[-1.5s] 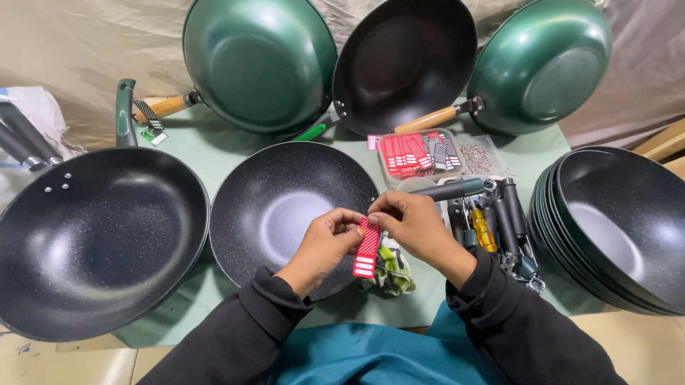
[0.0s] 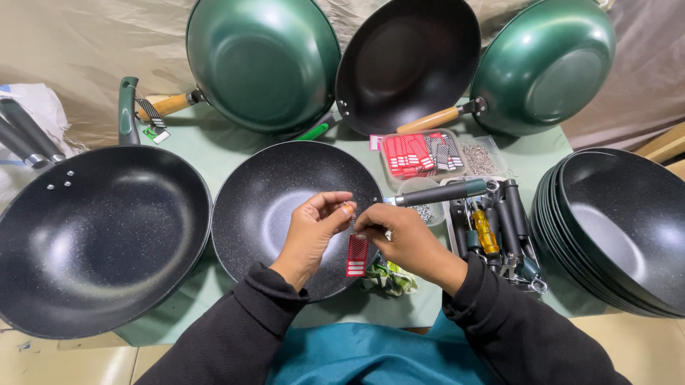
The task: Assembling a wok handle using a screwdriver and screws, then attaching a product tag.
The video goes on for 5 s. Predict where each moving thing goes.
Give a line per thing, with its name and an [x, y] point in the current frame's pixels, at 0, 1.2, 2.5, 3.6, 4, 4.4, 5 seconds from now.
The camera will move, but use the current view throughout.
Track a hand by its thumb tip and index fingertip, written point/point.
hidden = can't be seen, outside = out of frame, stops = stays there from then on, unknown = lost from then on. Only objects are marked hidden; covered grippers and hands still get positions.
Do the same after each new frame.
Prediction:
red striped product tag with small chain: [356, 255] [365, 241] hidden [364, 226] [372, 229] [395, 223] hidden
left hand: [353, 209]/[350, 195] [363, 216]/[363, 211] [364, 216]/[366, 213] [367, 215]/[366, 212] [372, 213]/[373, 210] [407, 202]/[407, 199] [500, 200]/[504, 194]
right hand: [361, 232]/[359, 231] [367, 217]/[367, 221] [370, 211]/[366, 207] [369, 213]/[369, 210] [377, 218]/[378, 213] [404, 207]/[404, 201] [502, 200]/[495, 195]

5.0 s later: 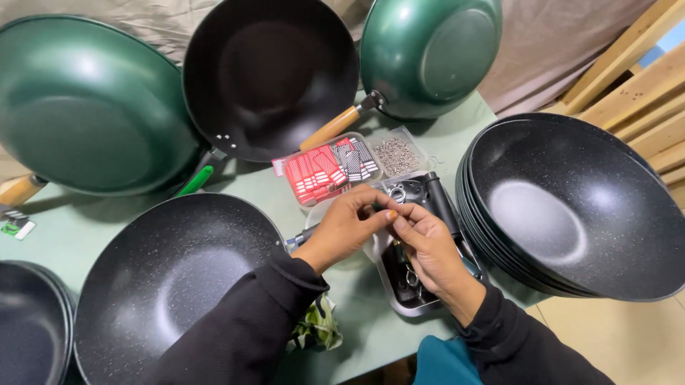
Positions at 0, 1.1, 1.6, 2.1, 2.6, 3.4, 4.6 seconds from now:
left hand: [393, 217]/[395, 209] [385, 207]/[383, 206] [388, 209]/[385, 207] [392, 211]/[384, 212] [383, 199]/[378, 203] [391, 194]/[393, 200] [395, 205]/[399, 198]
right hand: [393, 217]/[389, 211] [390, 213]/[389, 209] [388, 215]/[388, 212] [390, 215]/[389, 212] [407, 213]/[406, 210] [405, 209]/[408, 205] [399, 208]/[404, 200]

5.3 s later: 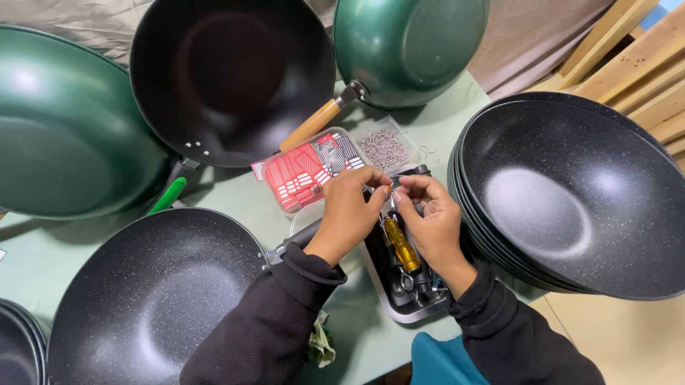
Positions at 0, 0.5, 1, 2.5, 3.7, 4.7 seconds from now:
right hand: [391, 196]/[398, 179] [391, 191]/[396, 181] [396, 190]/[396, 186] [393, 193]/[393, 192] [392, 195]/[392, 197] [388, 197]/[386, 197]

